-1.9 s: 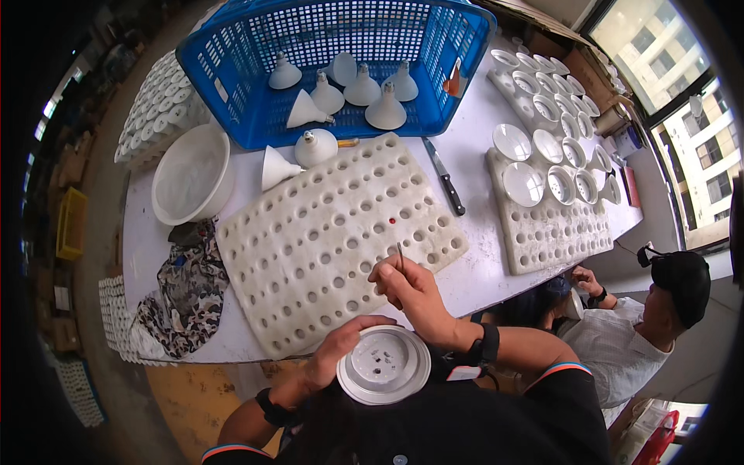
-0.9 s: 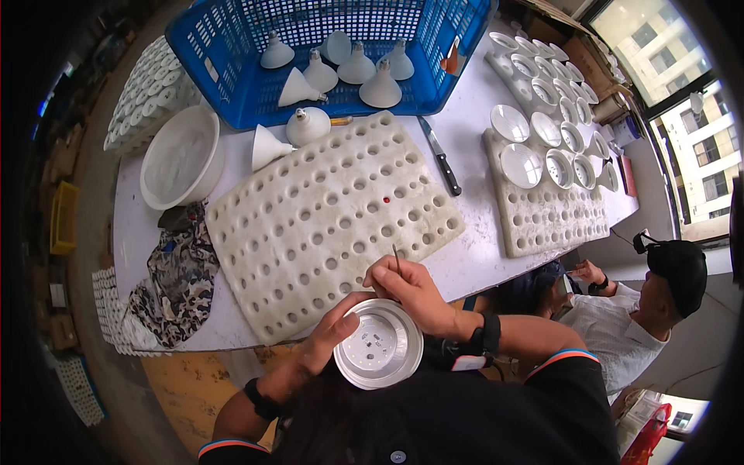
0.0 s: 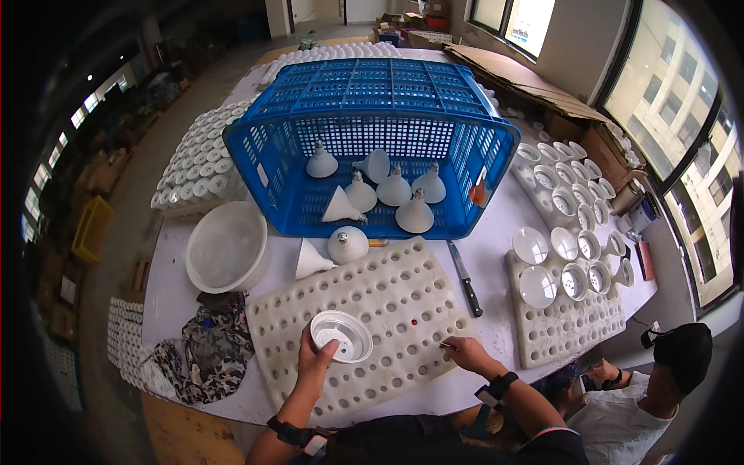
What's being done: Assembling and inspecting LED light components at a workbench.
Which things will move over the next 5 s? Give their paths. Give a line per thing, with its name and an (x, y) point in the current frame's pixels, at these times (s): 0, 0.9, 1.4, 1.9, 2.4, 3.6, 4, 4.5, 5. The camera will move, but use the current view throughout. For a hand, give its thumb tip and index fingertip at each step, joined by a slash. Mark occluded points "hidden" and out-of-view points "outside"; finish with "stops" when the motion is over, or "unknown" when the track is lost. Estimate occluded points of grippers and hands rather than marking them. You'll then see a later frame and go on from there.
white LED lamp housing: (341, 337) (565, 322) (613, 303) (607, 307) (618, 292) stops
thin metal scraper blade: (445, 345) (575, 335) (612, 321) (606, 319) (534, 318) hidden hidden hidden hidden
left hand: (333, 340)/(326, 321) (378, 358)/(375, 349) (406, 354)/(400, 348) (404, 362)/(400, 356) (358, 315)/(356, 309) (355, 309)/(355, 307) stops
right hand: (447, 350)/(443, 346) (561, 339)/(557, 336) (607, 318)/(604, 319) (606, 323)/(603, 325) (540, 318)/(536, 317) (600, 297)/(599, 298) (598, 297)/(598, 299) (598, 298)/(599, 300) (617, 293)/(618, 288)

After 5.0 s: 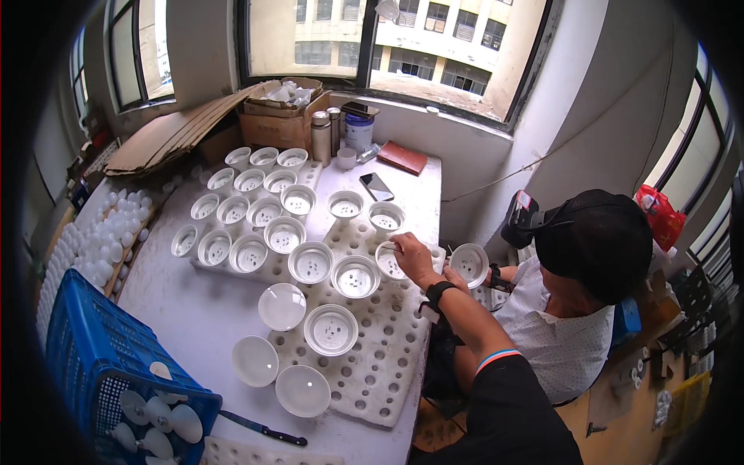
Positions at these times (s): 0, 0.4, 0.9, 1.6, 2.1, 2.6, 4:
white LED lamp housing: (386, 217) (386, 217) (388, 220) (388, 215) (311, 307) outside outside
thin metal scraper blade: hidden (408, 211) (406, 213) (406, 207) (333, 285) outside outside
right hand: (397, 249)/(392, 243) (404, 221)/(411, 221) (405, 220)/(409, 223) (404, 213)/(407, 217) (331, 285)/(331, 280) outside outside

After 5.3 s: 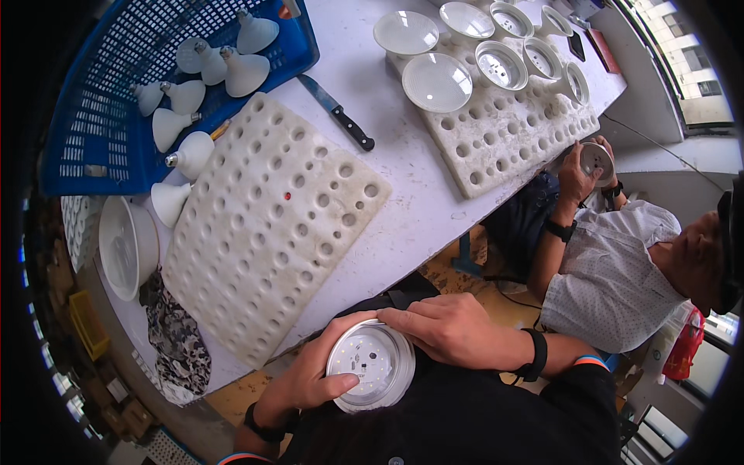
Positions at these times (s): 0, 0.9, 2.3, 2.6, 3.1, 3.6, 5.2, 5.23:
white LED lamp housing: (370, 366) (376, 369) (372, 362) (374, 351) (369, 358) (381, 366) (379, 354) (380, 356)
thin metal scraper blade: (379, 319) hidden (365, 320) (387, 304) (376, 309) (382, 314) (395, 308) (398, 310)
left hand: (356, 378)/(368, 313) (362, 380)/(372, 316) (325, 338)/(382, 308) (327, 330)/(375, 299) (354, 372)/(364, 308) (379, 381)/(378, 316) (359, 326)/(370, 307) (362, 328)/(372, 309)
right hand: (409, 334)/(385, 314) (400, 338)/(392, 326) (386, 326)/(380, 312) (391, 318)/(389, 305) (406, 325)/(384, 305) (421, 328)/(402, 311) (414, 329)/(405, 302) (418, 330)/(407, 303)

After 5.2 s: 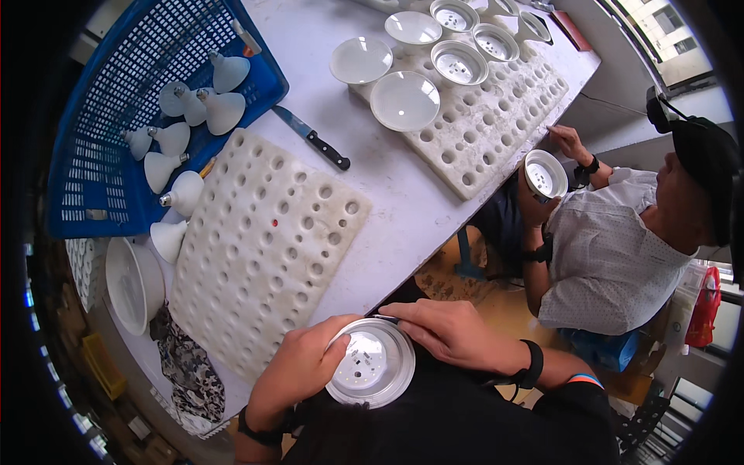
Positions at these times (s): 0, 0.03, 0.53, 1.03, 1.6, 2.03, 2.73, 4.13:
white LED lamp housing: (370, 363) (371, 364) (390, 364) (383, 364) (385, 360) (388, 367) stops
thin metal scraper blade: (381, 316) (384, 318) (403, 320) (425, 315) (416, 313) (401, 327) (387, 336) hidden
left hand: (348, 337)/(358, 318) (350, 338)/(360, 319) (380, 335)/(384, 324) (376, 328)/(382, 318) (381, 327)/(387, 318) (378, 337)/(387, 323) (385, 343)/(388, 331) (378, 347)/(387, 328)
right hand: (403, 335)/(390, 310) (407, 336)/(392, 311) (430, 336)/(410, 315) (446, 325)/(435, 308) (444, 329)/(425, 309) (432, 344)/(410, 323) (426, 342)/(409, 328) (424, 339)/(412, 327)

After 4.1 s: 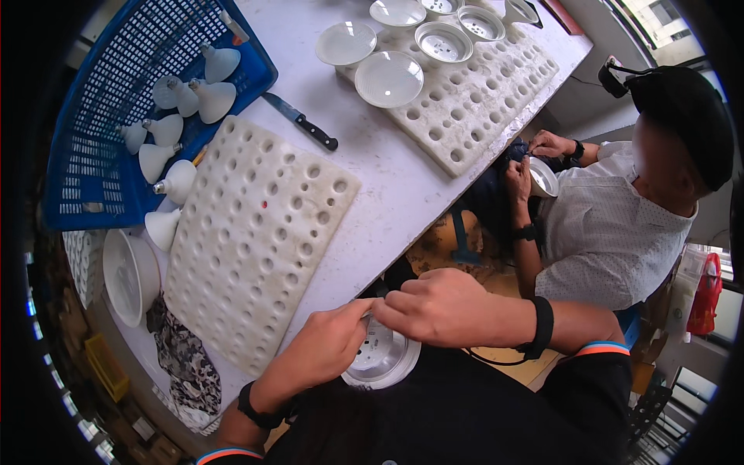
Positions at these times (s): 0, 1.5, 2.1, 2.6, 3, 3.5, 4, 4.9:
white LED lamp housing: (379, 348) (354, 353) (352, 355) (355, 354) (355, 359) (360, 360) (356, 349) (353, 355)
thin metal scraper blade: hidden (373, 310) (370, 313) (352, 308) (339, 317) (369, 320) (382, 319) (358, 307)
left hand: (364, 321)/(374, 302) (337, 321)/(342, 311) (333, 324)/(334, 320) (336, 324)/(338, 318) (337, 327)/(339, 318) (362, 339)/(351, 322) (310, 294)/(329, 294) (328, 331)/(339, 313)
right hand: (412, 312)/(398, 299) (405, 331)/(380, 306) (396, 337)/(377, 308) (386, 328)/(363, 304) (378, 326)/(352, 308) (373, 332)/(365, 316) (381, 327)/(376, 313) (395, 322)/(364, 301)

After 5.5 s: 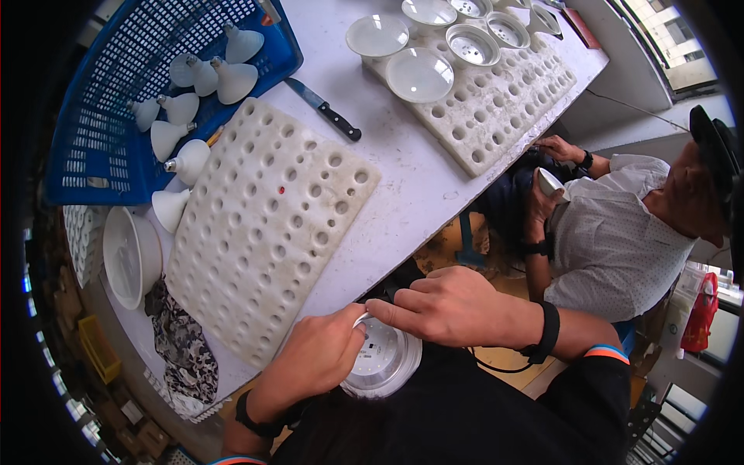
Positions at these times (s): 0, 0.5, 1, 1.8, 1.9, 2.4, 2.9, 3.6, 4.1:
white LED lamp housing: (379, 353) (383, 353) (382, 353) (367, 350) (367, 354) (374, 362) (378, 360) (361, 343) (364, 360)
thin metal scraper blade: (365, 312) (376, 307) (381, 313) (389, 322) (392, 318) (391, 314) (390, 316) (387, 319) (382, 317)
left hand: (359, 329)/(365, 314) (365, 330)/(366, 318) (368, 329)/(367, 316) (354, 342)/(352, 288) (365, 356)/(366, 304) (369, 361)/(375, 311) (373, 362)/(381, 324) (345, 319)/(355, 300) (346, 329)/(354, 315)
right hand: (414, 317)/(387, 298) (417, 314)/(401, 298) (397, 320)/(402, 310) (393, 325)/(396, 311) (395, 328)/(395, 312) (417, 330)/(405, 314) (407, 318)/(407, 309) (392, 322)/(395, 304) (412, 335)/(393, 313)

